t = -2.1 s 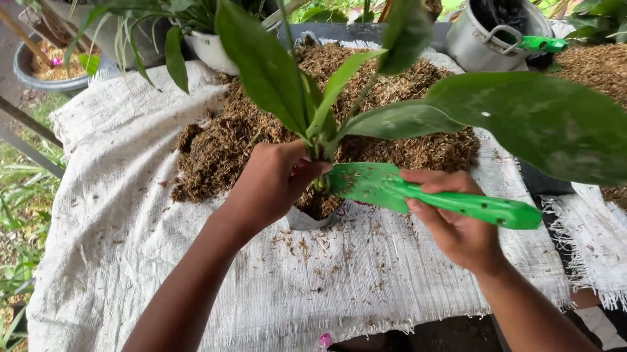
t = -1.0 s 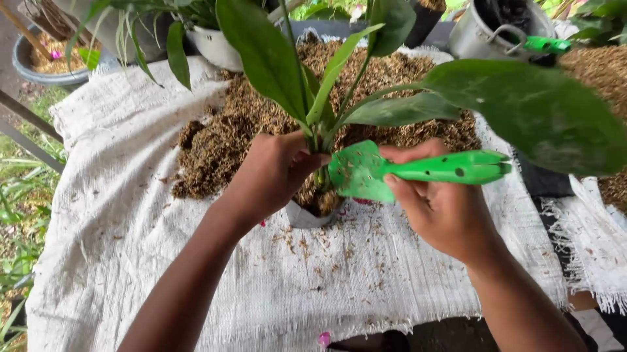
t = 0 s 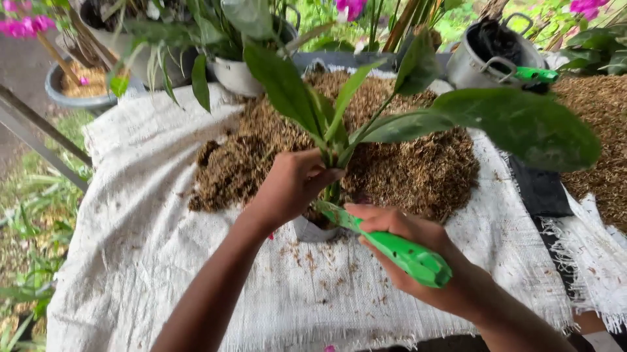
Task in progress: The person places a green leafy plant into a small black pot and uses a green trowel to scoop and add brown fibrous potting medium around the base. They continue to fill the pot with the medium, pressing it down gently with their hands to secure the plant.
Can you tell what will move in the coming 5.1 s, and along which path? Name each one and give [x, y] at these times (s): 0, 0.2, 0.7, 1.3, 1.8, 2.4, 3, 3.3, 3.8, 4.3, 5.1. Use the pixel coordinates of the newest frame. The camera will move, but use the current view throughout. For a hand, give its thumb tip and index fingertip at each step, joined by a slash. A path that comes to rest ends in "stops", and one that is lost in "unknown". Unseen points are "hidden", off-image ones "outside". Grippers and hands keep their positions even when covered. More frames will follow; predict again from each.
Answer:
green plastic trowel: [380, 240] [384, 242] [382, 223] [383, 222] [419, 238] [408, 204] [435, 193] [413, 206] [409, 201] [427, 190] [416, 211]
green leafy plant: [335, 135] [332, 138] [338, 134] [338, 127] [336, 131] [341, 132] [336, 138] [326, 141] [326, 145] [331, 142] [336, 140]
left hand: [337, 172]/[336, 176] [339, 180]/[342, 173] [339, 177]/[335, 181] [338, 172]/[341, 169] [337, 174]/[343, 167] [336, 175]/[341, 169] [330, 183]/[339, 180] [324, 186]/[332, 183] [324, 184]/[332, 184] [329, 187]/[336, 185] [333, 185]/[340, 184]
right hand: [364, 250]/[361, 232] [368, 250]/[368, 234] [368, 232]/[365, 220] [369, 231]/[362, 219] [430, 230]/[437, 255] [414, 203]/[421, 205] [440, 194]/[449, 187] [399, 212]/[411, 201] [395, 205]/[402, 193] [414, 198]/[423, 188] [424, 213]/[431, 215]

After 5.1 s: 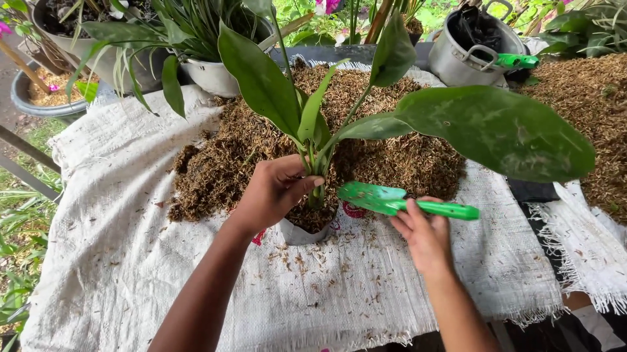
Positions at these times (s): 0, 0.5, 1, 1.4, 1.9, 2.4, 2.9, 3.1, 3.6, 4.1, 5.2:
green plastic trowel: [404, 203] [418, 187] [410, 188] [394, 194] [401, 194] [431, 193] [413, 164] [389, 148] [353, 153] [356, 125] [380, 153]
green leafy plant: [316, 137] [312, 137] [300, 139] [305, 138] [310, 134] [313, 130] [310, 132] [310, 132] [311, 141] [321, 146] [309, 140]
left hand: [316, 184]/[323, 182] [310, 186]/[317, 182] [302, 185]/[311, 181] [302, 184]/[311, 181] [304, 184]/[315, 182] [307, 182]/[316, 171] [310, 184]/[317, 176] [309, 186]/[315, 179] [314, 189]/[323, 183] [315, 191]/[325, 181] [310, 187]/[319, 177]
right hand: [412, 205]/[419, 207] [428, 188]/[437, 182] [398, 197]/[412, 185] [382, 202]/[392, 187] [388, 201]/[396, 191] [421, 198]/[441, 186] [402, 174]/[413, 160] [386, 157]/[392, 141] [377, 137]/[373, 127] [358, 136]/[350, 118] [399, 140]/[395, 123]

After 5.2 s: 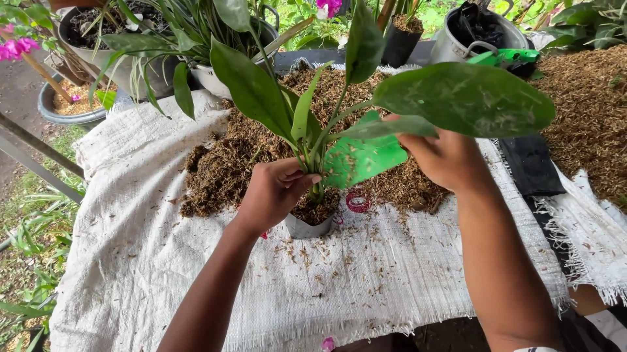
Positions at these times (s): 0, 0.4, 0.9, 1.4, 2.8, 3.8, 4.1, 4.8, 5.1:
green plastic trowel: [377, 147] [406, 161] [423, 220] [347, 199] [427, 203] [404, 157] [377, 184] [383, 176] [402, 179]
left hand: [312, 181]/[320, 171] [310, 174]/[315, 167] [315, 170]/[317, 169] [316, 173]/[313, 175] [315, 178]/[321, 170] [316, 175]/[305, 183] [320, 175]/[298, 183] [315, 175]/[317, 170] [313, 177]/[316, 171]
right hand: [394, 133]/[390, 117] [405, 161]/[420, 149] [402, 226]/[412, 215] [332, 206]/[330, 188] [435, 203]/[441, 209] [383, 162]/[401, 156] [357, 192]/[365, 187] [368, 179]/[374, 181] [388, 179]/[394, 176]

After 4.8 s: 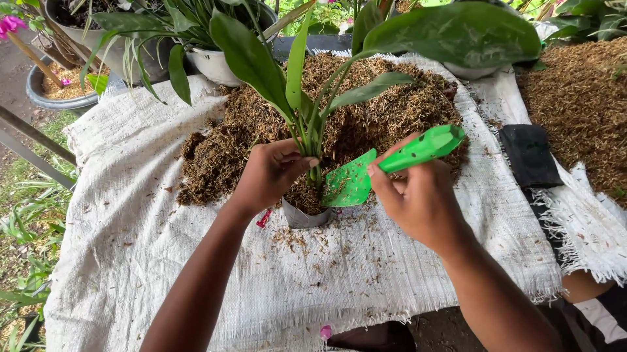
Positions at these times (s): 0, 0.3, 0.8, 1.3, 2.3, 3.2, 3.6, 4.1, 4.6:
green plastic trowel: [387, 166] [407, 169] [397, 211] [408, 208] stops
left hand: [316, 164]/[318, 160] [314, 167]/[317, 161] [306, 169]/[314, 159] [308, 176]/[312, 167] [307, 197]/[299, 188] [311, 202]/[314, 171] [331, 223]/[310, 185] [314, 235]/[294, 183] [311, 244]/[296, 185]
right hand: [371, 169]/[376, 171] [391, 169]/[397, 166] [411, 200]/[413, 205] [314, 203]/[332, 174] [309, 207]/[335, 185] [295, 236]/[321, 209] [311, 233]/[328, 196] [300, 242]/[330, 189] [297, 248]/[314, 215]

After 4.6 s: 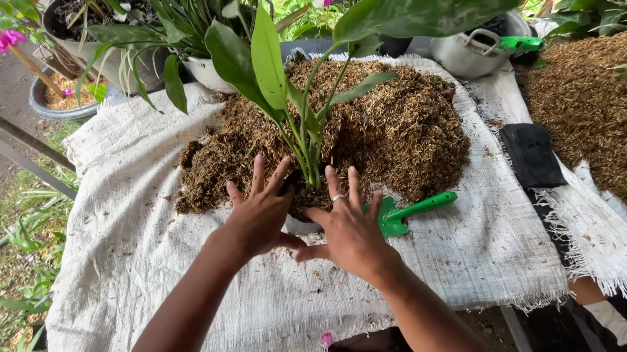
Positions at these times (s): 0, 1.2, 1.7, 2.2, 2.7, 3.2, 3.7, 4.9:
green plastic trowel: [398, 215] [398, 215] [398, 215] [398, 215] [398, 215] [398, 215] [393, 218] [376, 180]
green leafy plant: [297, 117] [280, 121] [293, 112] [270, 121] [273, 124] [272, 127] [265, 137] [269, 134]
small black pot: [305, 217] [301, 220] [312, 210] [319, 214] [316, 216] stops
left hand: [310, 251]/[294, 191] [297, 226]/[297, 203] [313, 235]/[307, 184] [322, 218]/[300, 184] [319, 231]/[305, 180] [315, 232]/[303, 181] [319, 248]/[308, 209] [297, 183]/[286, 172]
right hand: [295, 255]/[312, 221] [291, 240]/[323, 168] [306, 239]/[317, 182] [323, 216]/[326, 189] [314, 233]/[327, 183] [307, 248]/[322, 202] [417, 217]/[402, 201] [390, 194]/[385, 184]

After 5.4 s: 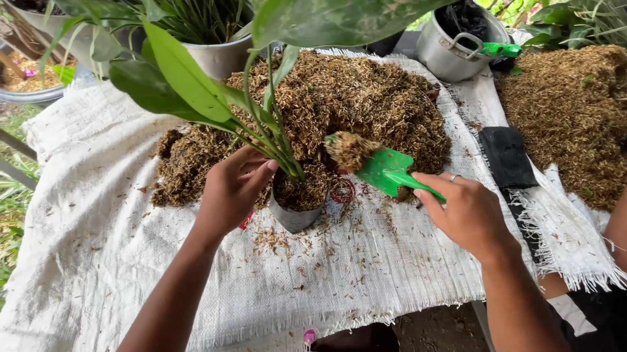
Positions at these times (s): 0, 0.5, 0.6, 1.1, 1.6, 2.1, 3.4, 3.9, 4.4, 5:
green plastic trowel: [392, 174] [365, 168] [362, 171] [374, 180] [366, 186] [371, 206] [380, 173] [356, 176] [361, 186] [370, 195]
green leafy plant: [257, 122] [258, 122] [260, 119] [259, 121] [259, 125] [259, 126] [274, 88] [242, 106] stops
left hand: [277, 166]/[271, 150] [276, 173]/[282, 135] [275, 167]/[286, 135] [285, 182]/[295, 176] [301, 201]/[290, 175] [292, 181]/[289, 157] [296, 149]/[292, 160] [294, 186]/[292, 172] [292, 213]/[292, 192] [300, 209]/[284, 179]
right hand: [421, 190]/[413, 176] [396, 184]/[387, 173] [392, 185]/[387, 177] [416, 208]/[408, 185] [399, 207]/[391, 188] [393, 224]/[384, 218] [415, 190]/[407, 168] [396, 198]/[383, 179] [405, 204]/[393, 185] [407, 220]/[400, 196]

